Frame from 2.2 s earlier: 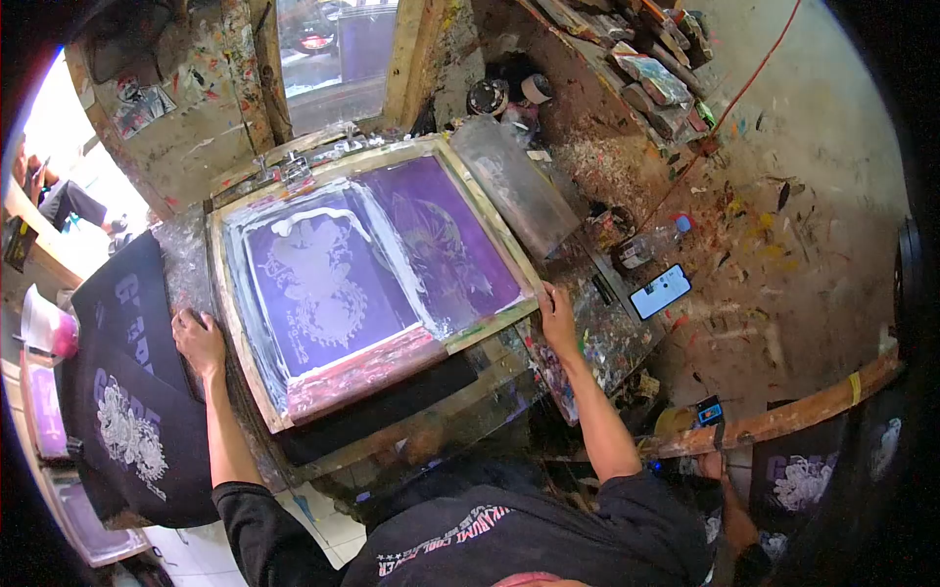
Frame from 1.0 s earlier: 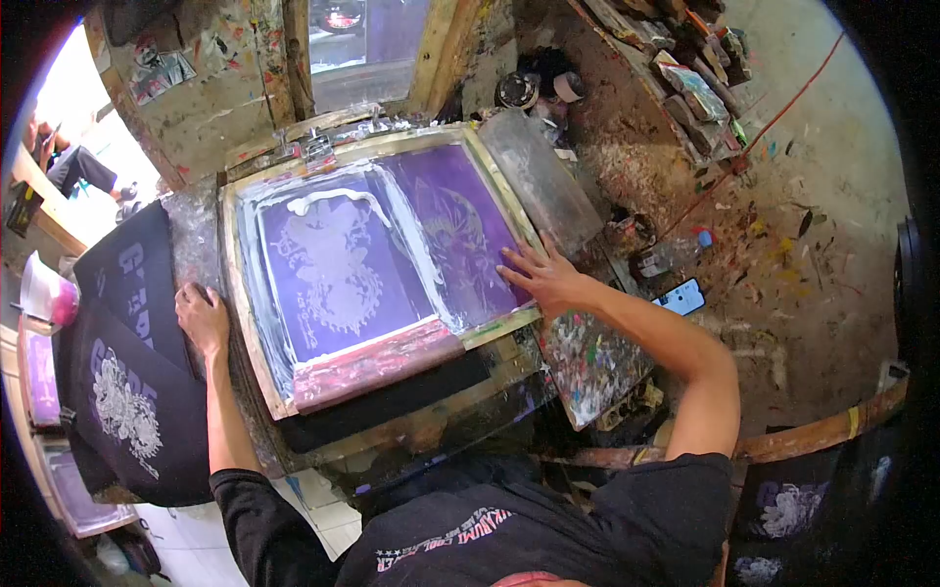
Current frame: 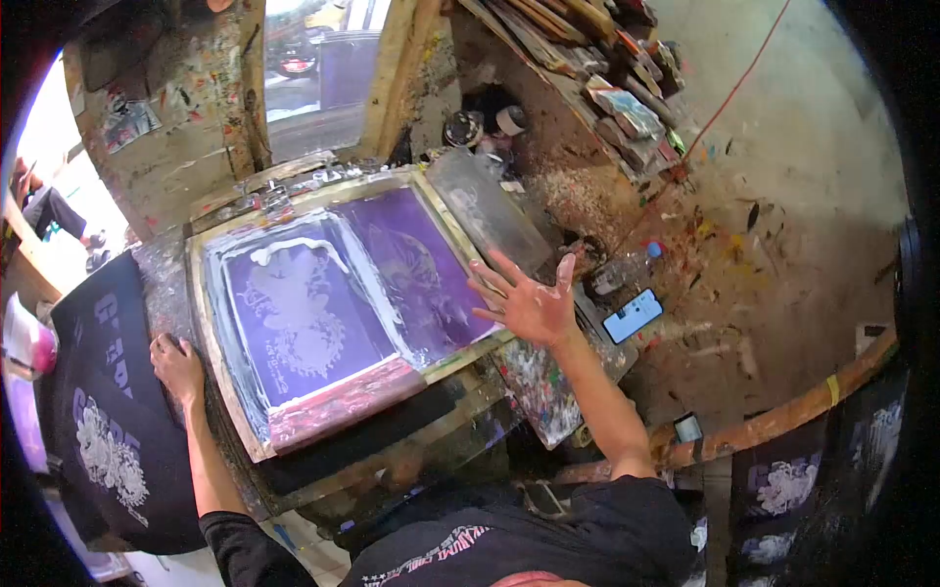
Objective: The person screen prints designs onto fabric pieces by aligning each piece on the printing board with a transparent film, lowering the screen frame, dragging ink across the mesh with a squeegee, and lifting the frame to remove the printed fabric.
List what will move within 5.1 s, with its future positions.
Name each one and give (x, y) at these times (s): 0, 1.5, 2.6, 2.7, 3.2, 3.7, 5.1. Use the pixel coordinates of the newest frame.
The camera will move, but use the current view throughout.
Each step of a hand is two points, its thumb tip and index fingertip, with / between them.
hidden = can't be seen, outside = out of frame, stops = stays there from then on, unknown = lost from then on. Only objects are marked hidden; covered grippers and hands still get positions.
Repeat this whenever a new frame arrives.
wooden screen frame with purple mesh: (350, 301) (350, 301) (328, 300) (329, 303) (318, 300) (328, 300) (302, 142)
wooden squeegee: (345, 404) (345, 404) (309, 321) (339, 369) (313, 319) (292, 291) (182, 81)
black printed fabric piece: (364, 439) (364, 439) (364, 439) (364, 439) (364, 439) (364, 439) (307, 335)
left hand: (180, 342)/(163, 335) (179, 347)/(168, 338) (288, 452)/(226, 417) (288, 451)/(227, 419) (285, 451)/(225, 421) (287, 450)/(230, 418) (208, 245)/(200, 234)
right hand: (573, 254)/(490, 251) (611, 335)/(614, 333) (297, 329)/(307, 312) (318, 382)/(334, 361) (308, 319)/(307, 317) (286, 282)/(290, 280) (203, 89)/(231, 62)

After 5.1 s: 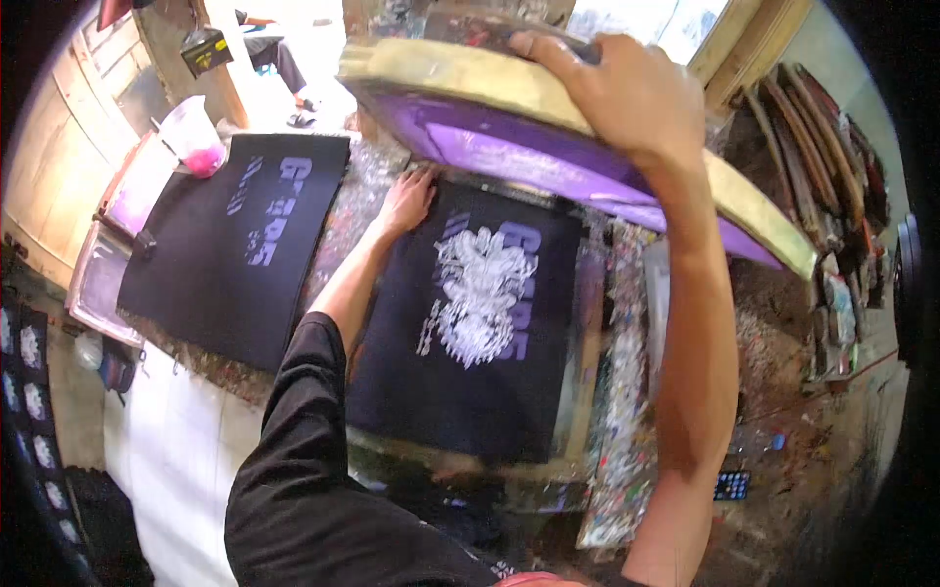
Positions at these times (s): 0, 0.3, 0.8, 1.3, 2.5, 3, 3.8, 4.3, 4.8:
wooden screen frame with purple mesh: (573, 154) (584, 138) (580, 135) (586, 156) (580, 136) (575, 138) (587, 135) (573, 284) (533, 306)
wooden squeegee: (511, 32) (540, 17) (579, 19) (522, 41) hidden hidden hidden (500, 298) (477, 344)
transparent film with white design: (656, 301) (656, 301) (659, 302) (662, 303) (558, 305) (558, 305) (566, 294) (690, 340) (690, 340)
black printed fabric piece: (470, 316) (465, 312) (223, 284) stops
black printed fabric piece: hidden hidden (447, 338) (447, 338) (483, 319) (482, 316) (472, 434) stops
left hand: (435, 185)/(432, 170) (425, 173)/(418, 162) (131, 350)/(111, 350) (665, 456)/(684, 426) (443, 368)/(452, 320) (476, 387)/(478, 341) (590, 371)/(571, 322) (377, 353)/(390, 317) (399, 395)/(393, 392)
right hand: (542, 59)/(569, 49) (531, 17)/(607, 52) outside/(619, 15) (531, 48)/(611, 85) (555, 3)/(599, 35) (556, 4)/(594, 31) outside/(594, 33) (470, 314)/(517, 276) (483, 340)/(484, 331)

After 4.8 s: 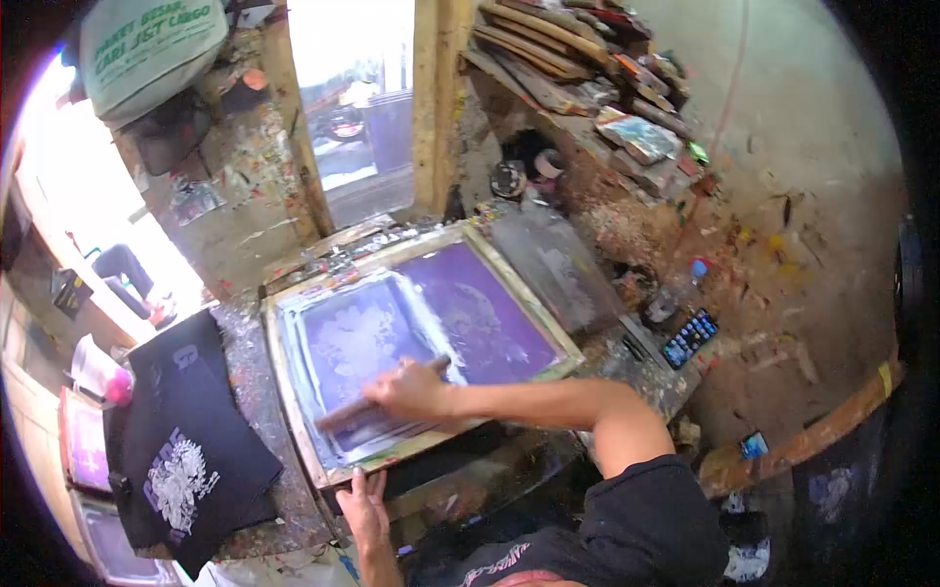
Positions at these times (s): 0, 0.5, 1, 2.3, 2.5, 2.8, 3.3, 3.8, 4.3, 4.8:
wooden screen frame with purple mesh: (414, 340) (405, 350) (414, 345) (414, 345) (414, 345) (414, 345) (403, 344) (413, 350) (408, 351) (369, 258)
wooden squeegee: (385, 396) (386, 388) (407, 437) (407, 437) (407, 437) (407, 437) (377, 380) (347, 305) (399, 433) (262, 265)
transparent film with white design: (555, 270) (555, 270) (551, 271) (543, 290) (552, 290) (556, 270) stops
left hand: (355, 470)/(352, 472) (357, 472)/(364, 473) (356, 471)/(363, 471) (354, 480)/(357, 473) (355, 474)/(360, 468) (359, 462)/(366, 458) (360, 470)/(372, 477) (359, 468)/(373, 479) (356, 468)/(376, 474) outside/(262, 543)
right hand: (378, 389)/(374, 383) (373, 391)/(376, 381) (513, 215)/(522, 220) (564, 177)/(575, 161) (563, 184)/(569, 169) (515, 242)/(531, 249) (363, 397)/(369, 372) (337, 313)/(343, 296) (391, 437)/(395, 429) (268, 293)/(316, 245)

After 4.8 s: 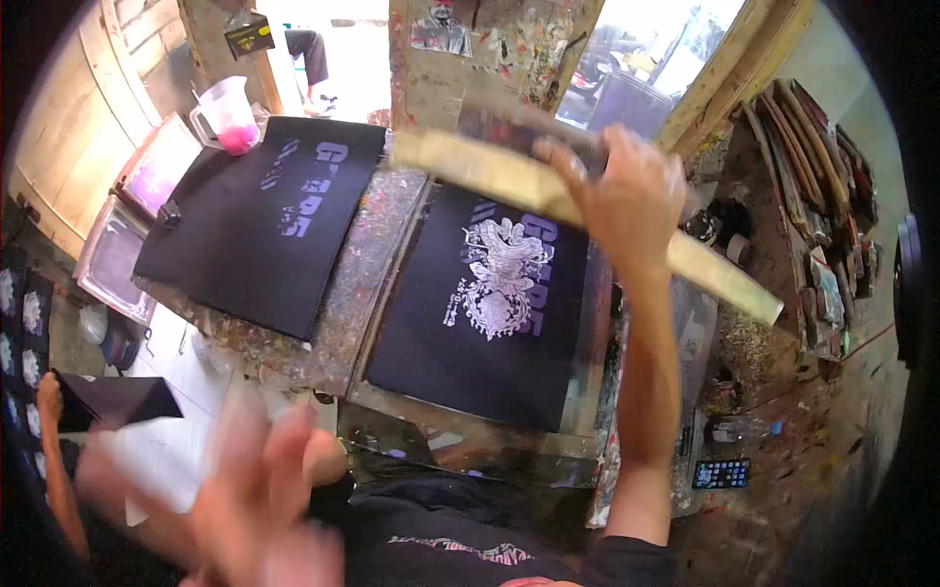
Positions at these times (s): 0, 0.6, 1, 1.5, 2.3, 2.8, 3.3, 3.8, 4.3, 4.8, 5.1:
wooden screen frame with purple mesh: (573, 198) (603, 131) (591, 135) (573, 125) (591, 130) (591, 128) (597, 163) (602, 203) (539, 292) stops
wooden squeegee: (540, 129) (564, 19) (586, 19) hidden hidden hidden hidden (566, 119) (512, 341) (520, 206) (499, 328)
black printed fabric piece: (482, 308) (491, 298) (391, 260) (256, 271) stops
black printed fabric piece: hidden hidden (525, 253) (525, 253) (500, 286) (502, 289) (494, 339) (485, 395) stops
left hand: (319, 515)/(372, 388) (460, 174)/(467, 160) (253, 201)/(249, 195) (462, 340)/(470, 313) (503, 364)/(499, 321) (503, 367)/(497, 326) unknown
right hand: (541, 156)/(604, 156) (572, 28)/(627, 55) (579, 17)/(632, 28) (583, 24)/(633, 33) (588, 15)/(624, 37) (589, 18)/(622, 40) unknown

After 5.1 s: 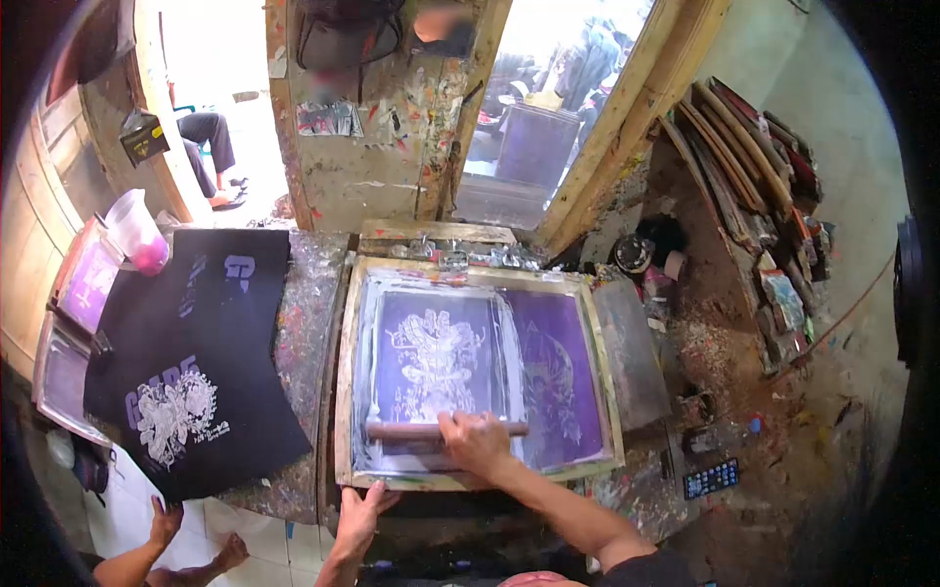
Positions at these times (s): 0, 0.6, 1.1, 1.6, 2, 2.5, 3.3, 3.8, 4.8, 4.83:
wooden screen frame with purple mesh: (473, 370) (469, 356) (475, 248) (475, 228) (442, 314) (421, 336) (564, 243) (546, 233) (556, 226) (560, 230)
wooden squeegee: (446, 430) (427, 285) (439, 172) (433, 216) (428, 251) (426, 302) (512, 144) (506, 125) (479, 112) (471, 106)
transparent film with white design: (634, 352) (634, 352) (634, 352) (634, 352) (634, 352) (634, 352) (544, 379) (549, 386) (552, 373) (569, 369)
black printed fabric piece: (448, 503) (448, 503) (433, 391) (185, 373) (198, 366) stops
black printed fabric piece: hidden hidden hidden (413, 401) (413, 401) (413, 401) (435, 401) (439, 433) (448, 501) (448, 501)
left hand: (379, 482)/(376, 476) (352, 375)/(337, 352) (364, 279)/(362, 262) (105, 439)/(99, 437) (481, 447)/(491, 430) (556, 471)/(567, 437) (469, 460)/(455, 415) unknown
right hand: (451, 427)/(451, 423) (442, 326)/(514, 294) (454, 189)/(529, 183) (463, 113)/(536, 102) (454, 278)/(517, 264) (448, 323)/(504, 300) (477, 135)/(522, 140) (482, 116)/(528, 136) (461, 110)/(513, 117) (459, 115)/(516, 123)

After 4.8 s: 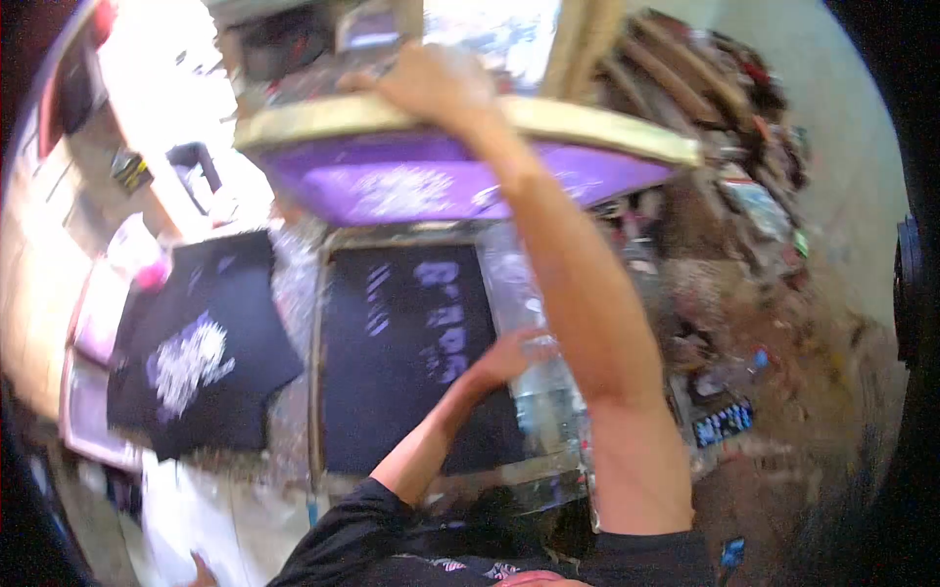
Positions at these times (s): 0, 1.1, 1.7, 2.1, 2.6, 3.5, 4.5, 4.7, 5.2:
wooden screen frame with purple mesh: (467, 161) (436, 329) (433, 325) (440, 325) (442, 326) (419, 190) (434, 180) (437, 168) (439, 167)
wooden squeegee: (360, 76) (409, 272) (394, 285) (409, 251) (424, 412) (355, 126) (349, 104) (372, 84) (362, 89)
transparent film with white design: (517, 301) (564, 291) (564, 291) (564, 291) (564, 291) (564, 291) (502, 319) (478, 314) (478, 314)
black printed fabric piece: (414, 360) (414, 360) (414, 360) (414, 360) (414, 360) (411, 354) (197, 375) stops
black printed fabric piece: hidden hidden hidden hidden hidden hidden (379, 360) (388, 360) (415, 351)
left hand: (535, 344)/(519, 314) (365, 440)/(368, 434) (368, 440)/(371, 440) (367, 442)/(368, 439) (367, 439)/(375, 438) (337, 251)/(331, 245) (510, 395)/(507, 367) (424, 397)/(405, 363) (444, 398)/(433, 361)
right hand: (343, 85)/(410, 80) (400, 283)/(407, 272) (385, 292)/(394, 281) (400, 271)/(411, 257) (426, 413)/(428, 410) (343, 131)/(425, 116) (351, 109)/(426, 95) (347, 95)/(425, 87) (355, 84)/(421, 87)

